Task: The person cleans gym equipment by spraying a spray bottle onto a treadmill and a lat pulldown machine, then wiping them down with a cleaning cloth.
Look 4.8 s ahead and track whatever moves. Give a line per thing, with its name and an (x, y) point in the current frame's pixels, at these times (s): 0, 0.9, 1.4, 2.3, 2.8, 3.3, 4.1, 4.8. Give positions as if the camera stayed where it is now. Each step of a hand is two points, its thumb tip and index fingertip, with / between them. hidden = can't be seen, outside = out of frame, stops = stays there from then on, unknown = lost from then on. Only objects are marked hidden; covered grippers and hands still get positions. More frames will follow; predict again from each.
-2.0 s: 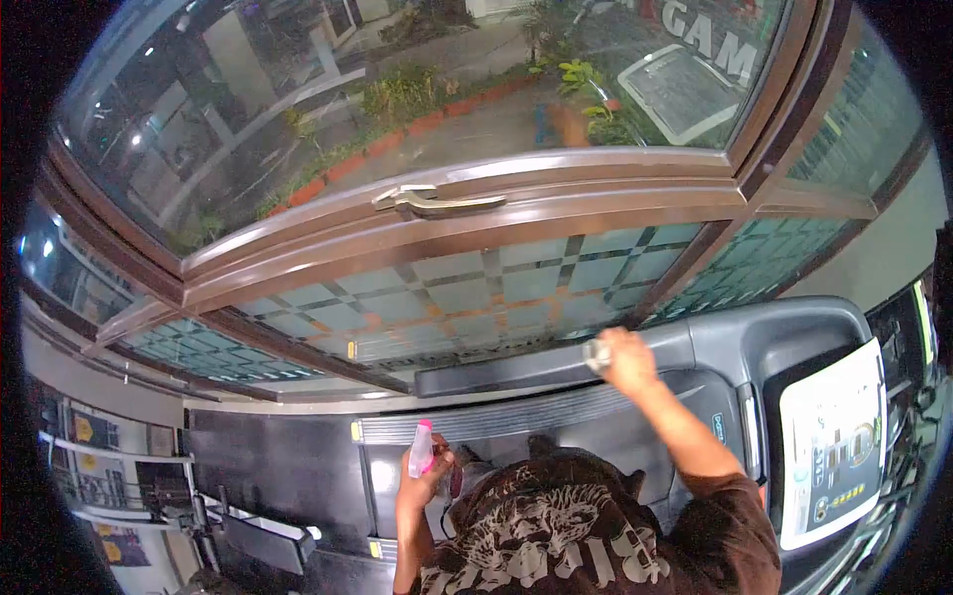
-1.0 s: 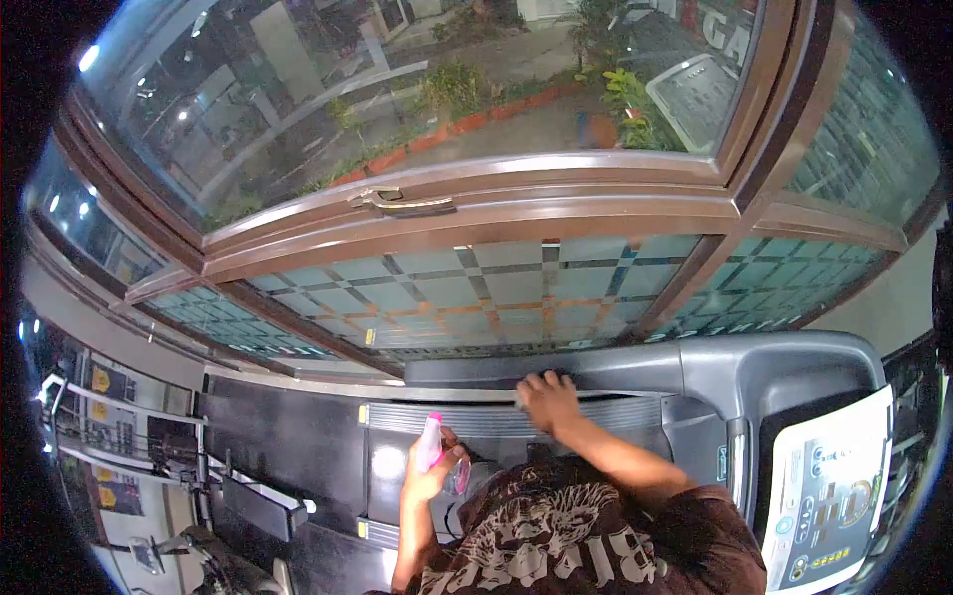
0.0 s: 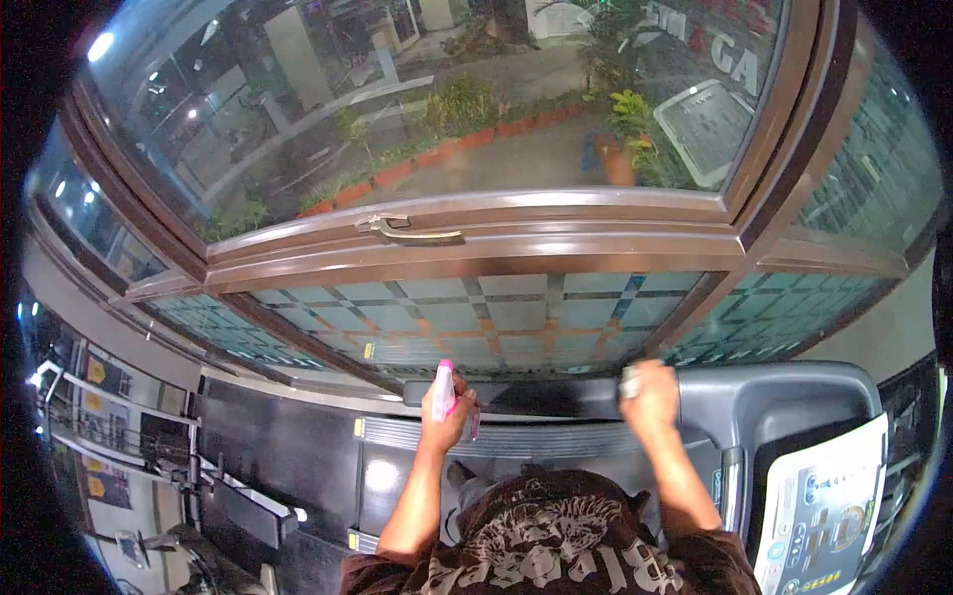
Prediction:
clear spray bottle with pink and white trigger: (453, 402) (450, 394) (454, 383) stops
off-white cleaning cloth: (631, 382) (648, 375) (640, 378) (574, 389) (786, 358) (562, 397) (529, 406) (535, 403)
left hand: (471, 393)/(460, 387) (463, 380)/(458, 374) stops
right hand: (634, 390)/(638, 373) (646, 383)/(656, 362) (641, 389)/(648, 371) (582, 401)/(583, 379) (784, 368)/(798, 352) (574, 405)/(575, 383) (539, 418)/(539, 394) (542, 416)/(546, 393)

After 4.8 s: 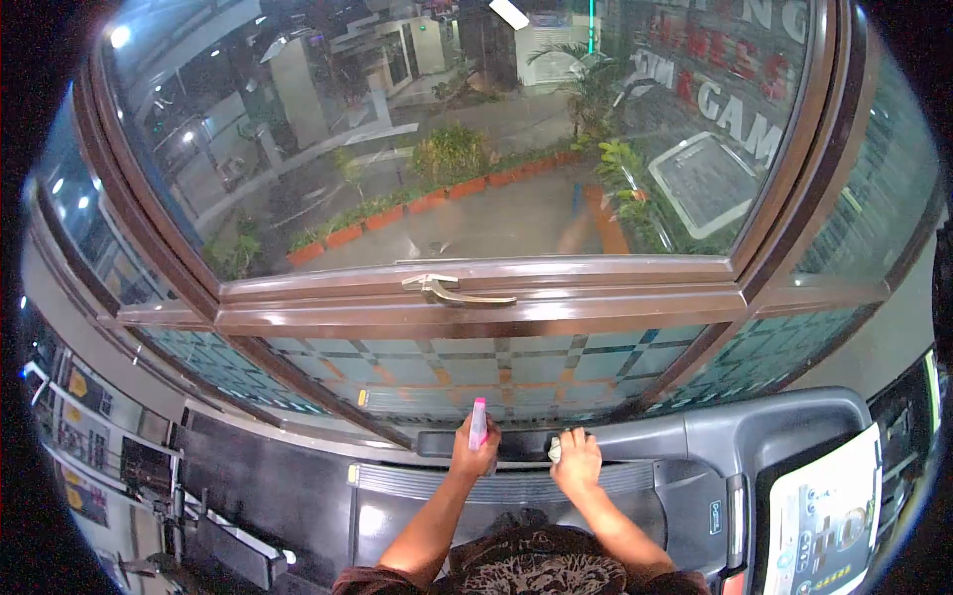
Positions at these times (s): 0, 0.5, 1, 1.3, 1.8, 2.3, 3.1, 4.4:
clear spray bottle with pink and white trigger: (479, 433) (453, 446) (397, 510) (388, 520) (391, 513) (420, 495) (384, 499) (369, 521)
off-white cleaning cloth: (555, 449) (658, 419) (630, 427) (587, 442) (663, 422) (560, 442) (602, 419) (467, 441)
left hand: (494, 428)/(490, 425) (469, 445)/(463, 440) (407, 500)/(404, 496) (399, 512)/(396, 507) (404, 506)/(400, 500) (434, 491)/(432, 482) (395, 492)/(393, 484) (381, 515)/(376, 505)
right hand: (562, 461)/(566, 439) (657, 431)/(672, 411) (623, 438)/(632, 420) (582, 454)/(595, 433) (657, 433)/(671, 418) (560, 454)/(566, 435) (596, 430)/(606, 412) (478, 450)/(466, 430)

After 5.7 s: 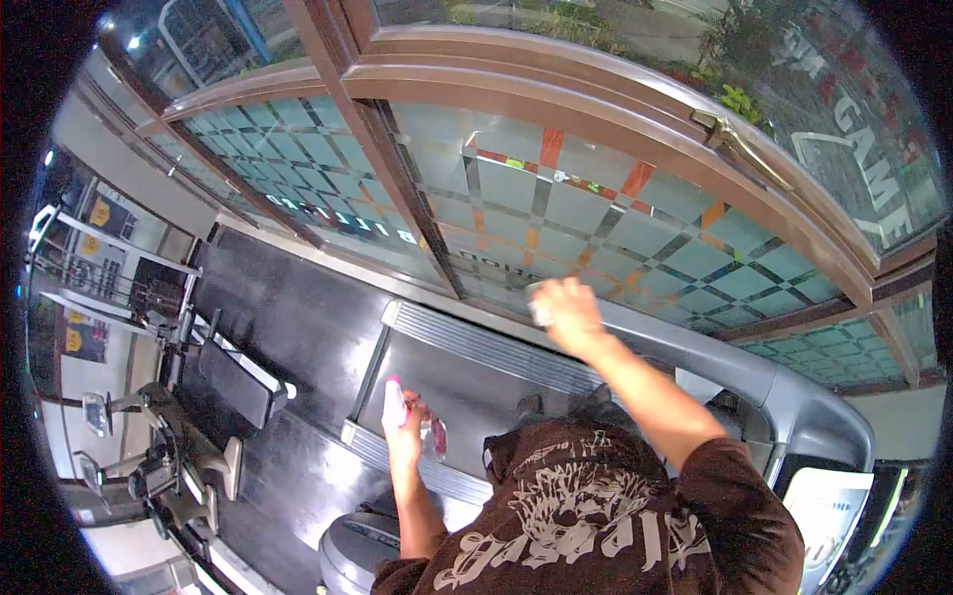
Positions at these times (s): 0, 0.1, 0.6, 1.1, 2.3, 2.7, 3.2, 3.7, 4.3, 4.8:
clear spray bottle with pink and white trigger: (412, 421) (421, 404) (427, 434) (425, 424) (459, 372) (430, 424) (494, 365) (522, 374) (592, 439) (646, 450)
off-white cleaning cloth: (542, 308) (547, 302) (574, 331) (637, 344) (621, 332) (731, 368) (716, 367) (681, 335) (782, 399) (817, 388)
left hand: (421, 402)/(412, 393) (433, 386)/(426, 376) (436, 418)/(429, 408) (432, 406)/(424, 398) (472, 360)/(466, 347) (437, 407)/(425, 388) (509, 354)/(504, 341) (540, 364)/(532, 352) (604, 428)/(597, 417) (660, 438)/(653, 427)
right hand: (555, 317)/(542, 302) (525, 324)/(518, 316) (565, 356)/(561, 346) (638, 371)/(632, 358) (626, 355)/(611, 338) (723, 393)/(725, 363) (708, 395)/(704, 386) (658, 361)/(654, 348) (767, 416)/(783, 397) (806, 403)/(824, 380)

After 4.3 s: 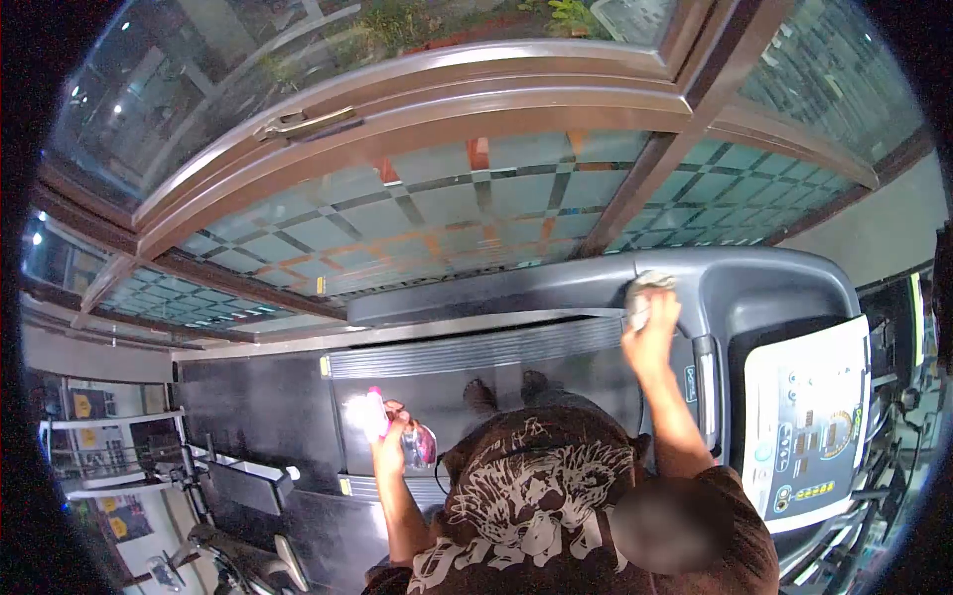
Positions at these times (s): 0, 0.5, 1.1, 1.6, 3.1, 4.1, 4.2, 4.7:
clear spray bottle with pink and white trigger: (399, 428) (456, 424) (478, 415) (477, 416) (265, 403) (273, 402) (278, 391) (396, 379)
off-white cleaning cloth: (646, 295) (704, 256) (763, 221) (597, 249) (352, 279) (313, 313) (319, 335) (517, 374)
left hand: (407, 415)/(397, 406) (468, 406)/(458, 397) (491, 399)/(480, 388) (486, 399)/(478, 389) (269, 390)/(266, 383) (276, 390)/(275, 384) (284, 379)/(284, 372) (412, 379)/(412, 361)
right hand: (637, 323)/(643, 293) (702, 280)/(709, 242) (756, 236)/(772, 217) (591, 264)/(591, 246) (356, 283)/(362, 263) (309, 290)/(314, 294) (323, 306)/(325, 310) (550, 344)/(522, 355)

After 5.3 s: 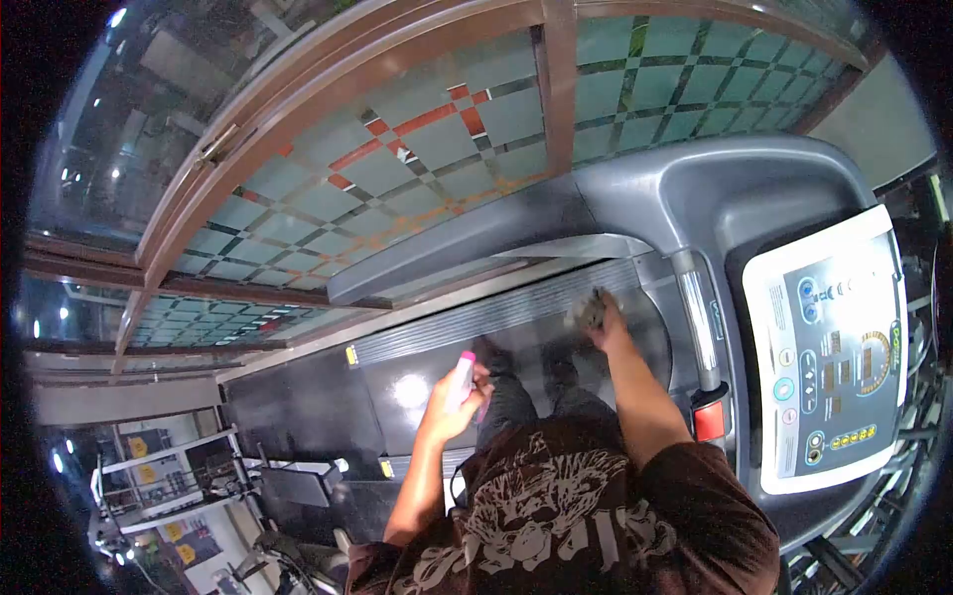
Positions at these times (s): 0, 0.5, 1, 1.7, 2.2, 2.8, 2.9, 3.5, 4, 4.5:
clear spray bottle with pink and white trigger: (469, 388) (437, 428) (442, 295) (469, 257) stops
off-white cleaning cloth: (591, 312) (513, 270) (552, 256) (604, 277) (531, 265) (539, 258) (499, 273) (503, 275) (577, 255) (608, 264)
left hand: (483, 391)/(485, 375) (444, 429)/(442, 407) (458, 305)/(458, 294) (467, 253)/(472, 212) (473, 248)/(471, 215) (476, 247)/(472, 217) (473, 248)/(471, 217) (475, 248)/(473, 217) (481, 245)/(472, 216) (473, 247)/(468, 213)
right hand: (605, 289)/(593, 292) (507, 265)/(508, 267) (555, 240)/(548, 239) (607, 273)/(611, 268) (513, 265)/(527, 253) (528, 246)/(546, 246) (491, 268)/(503, 264) (498, 277)/(507, 269) (575, 239)/(584, 244) (598, 252)/(606, 254)

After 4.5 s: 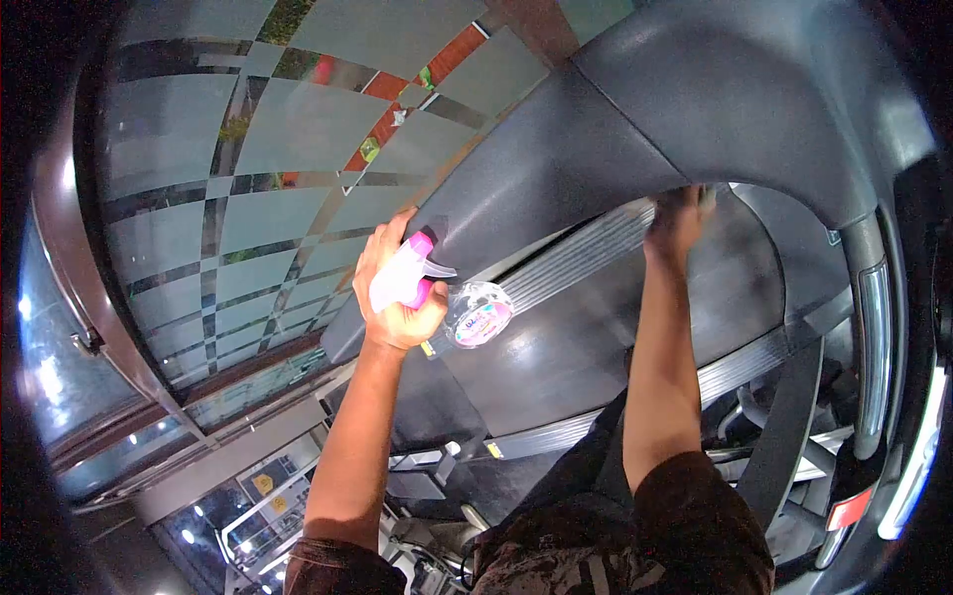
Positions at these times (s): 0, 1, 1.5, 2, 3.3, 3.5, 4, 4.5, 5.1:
clear spray bottle with pink and white trigger: (447, 296) (450, 295) (448, 297) (447, 300) (437, 318) (441, 317) stops
off-white cleaning cloth: (697, 198) (564, 256) (576, 285) (589, 315) (860, 239) (906, 258) (887, 207) (877, 121) hidden
left hand: (447, 276)/(414, 219) (451, 277)/(413, 216) (451, 270)/(412, 220) (440, 290)/(414, 218) (432, 296)/(397, 224) (437, 295)/(396, 226) stops
right hand: (678, 183)/(688, 179) (571, 235)/(574, 223) (678, 170)/(680, 160) (624, 279)/(610, 272) (871, 254)/(891, 181) unknown

